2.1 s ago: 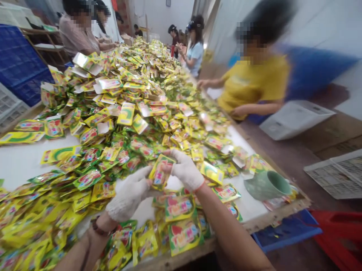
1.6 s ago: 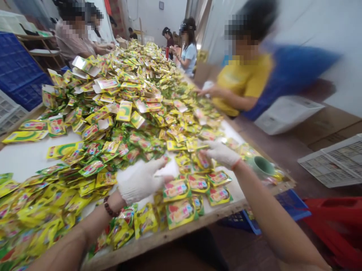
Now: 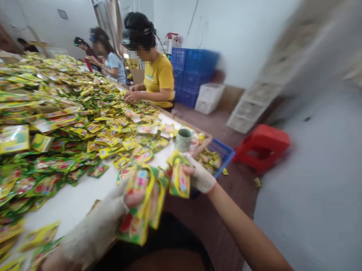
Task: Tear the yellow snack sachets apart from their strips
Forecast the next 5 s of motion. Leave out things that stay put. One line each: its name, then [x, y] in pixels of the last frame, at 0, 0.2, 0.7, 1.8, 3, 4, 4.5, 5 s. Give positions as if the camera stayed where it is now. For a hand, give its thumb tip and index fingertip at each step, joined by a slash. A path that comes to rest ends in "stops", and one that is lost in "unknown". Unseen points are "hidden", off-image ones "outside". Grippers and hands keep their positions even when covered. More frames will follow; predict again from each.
yellow-green snack carton: [180, 175] [216, 223] hidden hidden hidden hidden hidden hidden
bunch of yellow-green snack cartons: [141, 203] [196, 220] [204, 160] hidden hidden hidden hidden hidden
stack of yellow-green snack cartons: [129, 172] [129, 172] [129, 172] [133, 174] [127, 175] [178, 174] [192, 173] hidden
left hand: [145, 191]/[151, 183] [199, 200]/[206, 209] [181, 186]/[182, 185] [130, 197]/[132, 188] [127, 166]/[132, 161] [148, 212]/[151, 205] [117, 232]/[126, 216] [120, 187]/[119, 175]
right hand: [183, 169]/[177, 159] [208, 208]/[200, 213] [200, 160]/[194, 166] [145, 165]/[147, 161] [133, 183]/[143, 158] unknown

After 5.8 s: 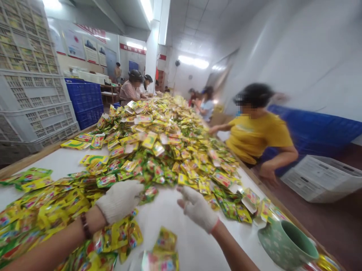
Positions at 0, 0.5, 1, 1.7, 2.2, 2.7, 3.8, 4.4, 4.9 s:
yellow snack carton with green arc: hidden hidden hidden [170, 211] [170, 211] hidden [173, 202] [173, 205] [172, 202]
small yellow snack sachet: hidden hidden hidden hidden [214, 197] [207, 194] [180, 215] [178, 224] [191, 200]
left hand: [139, 194]/[141, 195] [159, 149]/[160, 147] [161, 127]/[160, 132] [151, 176]/[154, 172] [127, 222]/[130, 222] unknown
right hand: [179, 201]/[176, 190] [178, 176]/[177, 167] [171, 134]/[172, 133] [199, 172]/[198, 177] [213, 202]/[214, 199] [204, 192]/[206, 190] [177, 212]/[176, 210] [182, 222]/[178, 204] [187, 203]/[187, 198]

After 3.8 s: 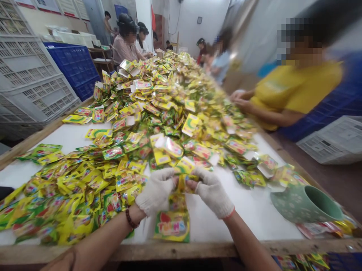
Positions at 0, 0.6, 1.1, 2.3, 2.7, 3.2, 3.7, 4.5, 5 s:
yellow snack carton with green arc: [182, 170] [182, 172] [181, 169] [181, 182] [177, 174] [176, 172] [179, 178] [182, 201] [183, 203]
small yellow snack sachet: [189, 183] [188, 191] [201, 169] [195, 182] [189, 168] hidden hidden hidden hidden
left hand: [182, 176]/[184, 177] [185, 183]/[179, 188] [185, 173]/[183, 167] [172, 189]/[179, 173] [171, 181]/[176, 164] [166, 180]/[173, 163] [177, 179]/[180, 168] [186, 191]/[182, 171] [184, 195]/[188, 176]
right hand: [187, 180]/[185, 178] [192, 189]/[187, 172] [197, 172]/[196, 167] [191, 178]/[191, 179] [189, 165]/[190, 167] [185, 169]/[184, 174] [182, 177]/[188, 182] [191, 184]/[188, 184] [193, 190]/[188, 189]

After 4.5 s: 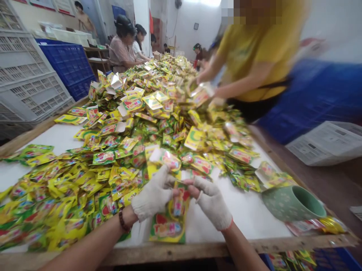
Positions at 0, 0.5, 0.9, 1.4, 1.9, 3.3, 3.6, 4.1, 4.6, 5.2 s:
yellow snack carton with green arc: [178, 202] [179, 205] [181, 212] [243, 219] stops
yellow-green carton with white flap: [169, 160] [169, 160] [169, 160] [169, 160] [165, 173] [164, 174] [168, 175] [182, 181] [170, 154] [169, 169]
small yellow-green snack sachet: hidden hidden hidden hidden [225, 175] [178, 175] [179, 174] [211, 160] [181, 173] [194, 166]
left hand: [182, 192]/[178, 172] [181, 196]/[184, 177] [181, 192]/[182, 190] [165, 225]/[164, 217] [147, 181]/[145, 188] [167, 165]/[161, 170] [175, 174]/[172, 168] [177, 185]/[185, 165] [164, 152]/[154, 141] [159, 176]/[162, 161]
right hand: [187, 185]/[184, 185] [189, 191]/[184, 190] [192, 196]/[186, 193] [223, 174]/[227, 174] [222, 173]/[222, 165] [174, 177]/[174, 172] [175, 174]/[176, 166] [212, 158]/[210, 153] [176, 174]/[173, 166] [191, 164]/[191, 159]

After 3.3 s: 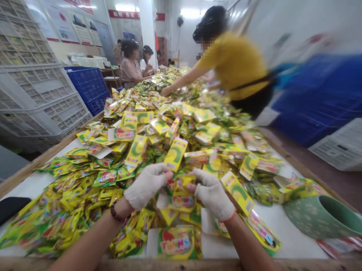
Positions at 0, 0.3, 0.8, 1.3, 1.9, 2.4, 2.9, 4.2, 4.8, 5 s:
yellow-green carton with white flap: [174, 181] [178, 183] [192, 189] [179, 161] [179, 177] [182, 176] [186, 182] [184, 201] [184, 197] [186, 198]
small yellow-green snack sachet: [188, 183] [190, 182] [221, 167] [191, 181] [204, 174] [195, 173] hidden hidden hidden hidden
left hand: [177, 173]/[171, 178] [185, 181]/[181, 176] [188, 193]/[195, 173] [174, 160]/[163, 149] [169, 184]/[172, 169] [173, 184]/[177, 170] [181, 186]/[183, 171] [194, 201]/[192, 203] [195, 205]/[190, 202] [193, 209]/[188, 205]
right hand: [184, 185]/[184, 180] [185, 182]/[186, 173] [221, 165]/[220, 160] [186, 182]/[183, 174] [201, 172]/[201, 166] [197, 175]/[197, 175] [188, 185]/[192, 194] [194, 186]/[188, 174] [193, 183]/[186, 177] [192, 186]/[186, 180]

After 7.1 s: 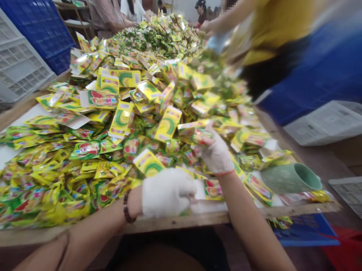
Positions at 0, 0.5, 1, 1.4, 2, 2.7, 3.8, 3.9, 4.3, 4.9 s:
small green snack sachet: [200, 140] [196, 140] [190, 148] [187, 148] [240, 161] [209, 151] [188, 150] [191, 151] [192, 149] [184, 148]
yellow watermelon-print carton: [176, 176] [187, 173] [169, 143] [172, 146] [185, 156] [185, 145] [175, 155] [175, 154] stops
left hand: [193, 196]/[187, 202] [193, 194]/[193, 196] [171, 139]/[165, 135] [182, 147]/[177, 145] [196, 157]/[189, 155] [198, 154]/[191, 138] [165, 159]/[174, 143] [166, 160]/[174, 143] [167, 158]/[174, 142] [168, 155]/[173, 145]
right hand: [201, 138]/[204, 132] [193, 140]/[193, 133] [189, 144]/[187, 139] [180, 149]/[181, 143] [232, 162]/[231, 149] [209, 147]/[197, 137] [189, 147]/[187, 149] [190, 147]/[188, 149] [191, 141]/[190, 142] [187, 150]/[180, 151]

